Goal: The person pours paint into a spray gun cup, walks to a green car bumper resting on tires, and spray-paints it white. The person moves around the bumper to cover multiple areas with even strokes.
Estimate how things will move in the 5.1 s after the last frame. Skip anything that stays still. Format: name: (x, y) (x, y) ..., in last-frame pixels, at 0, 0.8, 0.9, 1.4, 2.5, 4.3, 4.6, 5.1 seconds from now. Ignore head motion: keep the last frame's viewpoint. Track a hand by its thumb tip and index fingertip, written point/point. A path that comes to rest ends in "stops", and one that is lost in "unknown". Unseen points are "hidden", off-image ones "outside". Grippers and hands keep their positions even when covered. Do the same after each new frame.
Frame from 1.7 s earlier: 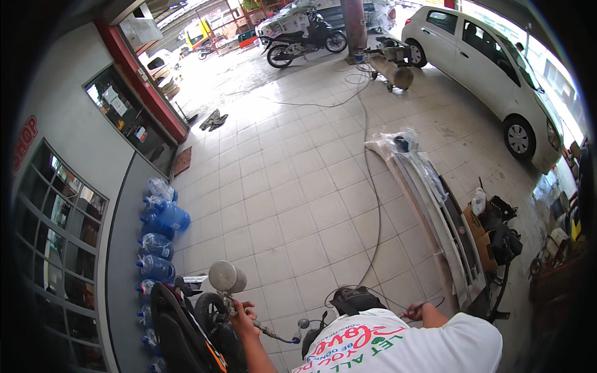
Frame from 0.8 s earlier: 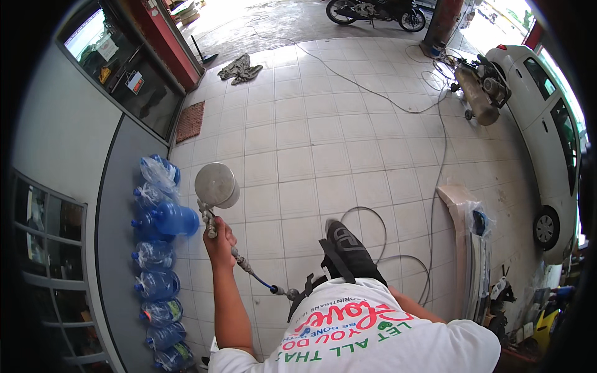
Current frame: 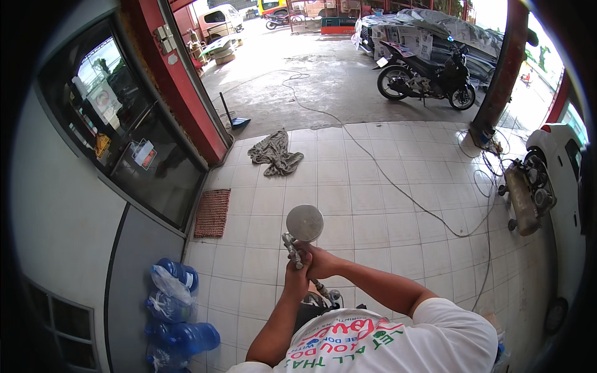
metal spray gun with cup: (298, 239) (284, 82) (283, 80) (276, 59) (256, 40) (247, 33) (245, 30) (242, 32)
air hose with ball filter: (331, 297) (294, 98) (293, 95) (280, 69) hidden (248, 35) stops
left hand: (307, 255)/(310, 251) (280, 83)/(282, 87) (280, 80)/(281, 84) (268, 67)/(269, 68) (252, 45)/(252, 47) (238, 44)/(238, 45) (230, 51)/(231, 52) (233, 47)/(233, 48)
right hand: (301, 274)/(295, 245) (279, 91)/(280, 87) (279, 87)/(279, 83) (271, 64)/(273, 64) (254, 42)/(255, 42) (245, 34)/(246, 34) (244, 31)/(244, 31) (241, 34)/(241, 34)

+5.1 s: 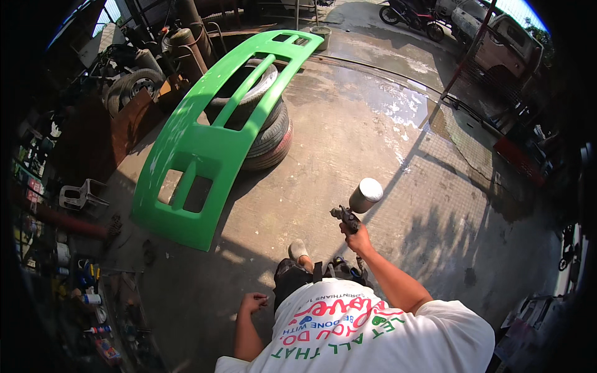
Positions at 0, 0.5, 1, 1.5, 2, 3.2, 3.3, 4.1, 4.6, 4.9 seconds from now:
metal spray gun with cup: (356, 208) (318, 117) (301, 100) (307, 95) (318, 109) (297, 173) (306, 155) (353, 67) (357, 35) (356, 27)
air hose with ball filter: (362, 270) (327, 174) (326, 146) (325, 137) (336, 175) (321, 241) (325, 230) (376, 116) (369, 85) (360, 75)
left hand: (266, 299)/(266, 297) (242, 266)/(248, 274) (306, 246)/(312, 253) (303, 207)/(305, 216) (314, 246)/(317, 253) (342, 299)/(339, 299) (336, 293)/(332, 292) (373, 131)/(364, 122) (369, 112)/(364, 112) (358, 101)/(354, 102)
right hand: (341, 223)/(343, 225) (309, 126)/(312, 121) (295, 105)/(298, 104) (301, 101)/(303, 99) (311, 121)/(313, 113) (300, 195)/(293, 185) (308, 176)/(302, 166) (352, 76)/(349, 74) (354, 42)/(355, 43) (352, 32)/(355, 35)

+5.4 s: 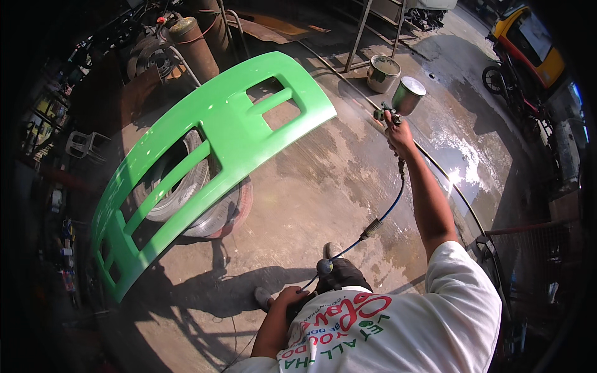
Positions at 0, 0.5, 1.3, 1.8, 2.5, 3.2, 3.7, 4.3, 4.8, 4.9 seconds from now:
metal spray gun with cup: (397, 107) (259, 177) (114, 287) (95, 303) (112, 269) (265, 148) (351, 93) (250, 139) (131, 236) (122, 248)
air hose with ball filter: (325, 267) (248, 302) (172, 346) (152, 359) (149, 332) (212, 274) (256, 233) (212, 261) (156, 307) (151, 315)
left hand: (309, 293)/(300, 295) (244, 315)/(244, 319) (196, 360)/(204, 362) (183, 372)/outside (166, 348)/(170, 351) (192, 299)/(190, 304) (215, 268)/(207, 274) (193, 282)/(191, 286) (159, 321)/(163, 325) (158, 330)/(162, 334)
right hand: (384, 112)/(385, 123) (241, 194)/(257, 195) (117, 302)/(122, 294) (99, 316)/(101, 309) (113, 282)/(120, 276) (255, 175)/(257, 161) (332, 105)/(340, 104) (235, 156)/(246, 157) (130, 252)/(137, 247) (123, 264)/(127, 258)

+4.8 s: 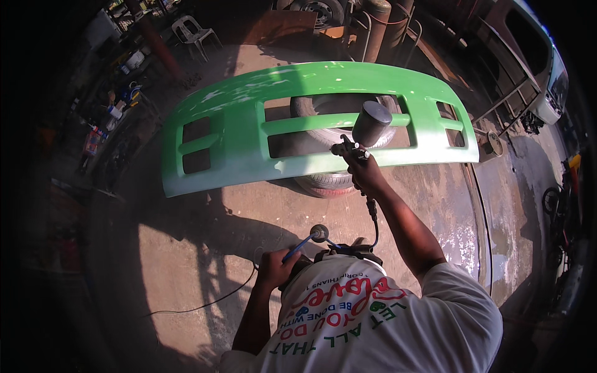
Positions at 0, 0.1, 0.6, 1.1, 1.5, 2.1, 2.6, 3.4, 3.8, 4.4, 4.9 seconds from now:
metal spray gun with cup: (360, 140) (323, 142) (182, 151) (198, 140) (331, 127) (456, 144) (501, 145) (485, 123) (501, 128) (503, 128) (480, 114)
air hose with ball filter: (319, 233) (293, 240) (207, 273) (196, 268) (259, 229) (354, 218) (453, 197) (484, 192) (482, 188) (479, 183) (483, 189)
left hand: (299, 253)/(289, 259) (279, 263)/(272, 270) (237, 299)/(239, 301) (224, 296)/(232, 308) (246, 261)/(241, 270) (322, 244)/(312, 248) (444, 212)/(431, 217) (476, 197)/(464, 200) (476, 194)/(466, 196) stops
right hand: (344, 154)/(347, 154) (306, 158)/(309, 156) (171, 171)/(180, 167) (185, 158)/(194, 162) (308, 141)/(311, 144) (438, 152)/(440, 150) (489, 146)/(489, 148) (481, 127)/(476, 134) (493, 128)/(490, 133) (495, 125)/(493, 130) (475, 116)/(471, 124)

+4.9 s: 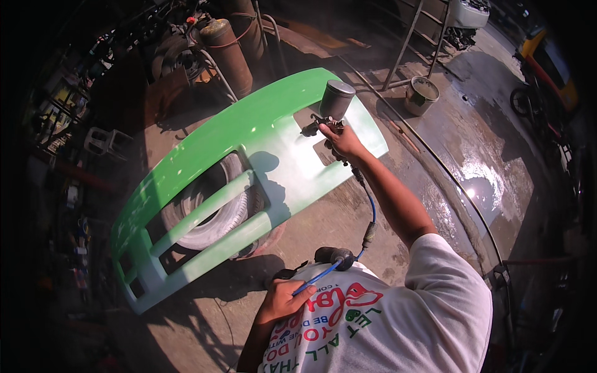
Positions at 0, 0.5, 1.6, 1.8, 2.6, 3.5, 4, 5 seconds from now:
metal spray gun with cup: (330, 114) (390, 86) (285, 117) (295, 113) (145, 221) (190, 183) (173, 220) (172, 243)
air hose with ball filter: (342, 259) (345, 236) (338, 277) (326, 286) (205, 345) (211, 353) (206, 365) outside
left hand: (315, 288)/(299, 295) (315, 285)/(306, 289) (306, 313)/(292, 314) (289, 322)/(282, 323) (191, 362)/(193, 362) (181, 363)/(184, 364) (182, 367)/(183, 366) outside
right hand: (320, 126)/(324, 137) (373, 92)/(377, 100) (270, 132)/(277, 141) (278, 134)/(287, 128) (140, 235)/(148, 236) (187, 194)/(195, 200) (170, 232)/(176, 233) (170, 250)/(179, 254)

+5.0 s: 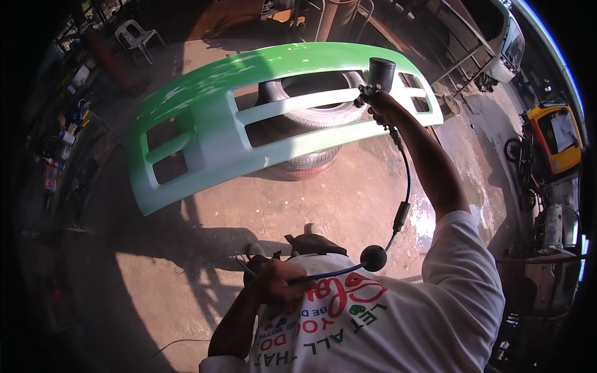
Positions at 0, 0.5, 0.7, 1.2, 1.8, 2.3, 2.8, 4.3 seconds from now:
metal spray gun with cup: (376, 88) (442, 92) (443, 109) (433, 105) (460, 93) (469, 141) (471, 153) (253, 228)
air hose with ball filter: (373, 258) (407, 231) (421, 242) (447, 227) (470, 179) (470, 203) (465, 200) (325, 301)
left hand: (312, 288)/(304, 288) (370, 273)/(365, 277) (382, 265)/(375, 269) (423, 226)/(414, 227) (467, 176)/(456, 176) (463, 192)/(452, 192) (478, 205)/(469, 203) (329, 355)/(312, 363)
right hand: (358, 95)/(361, 102) (425, 96)/(430, 99) (428, 115)/(432, 116) (423, 107)/(422, 117) (452, 98)/(453, 99) (464, 145)/(461, 150) (464, 148)/(462, 149) (247, 248)/(246, 229)

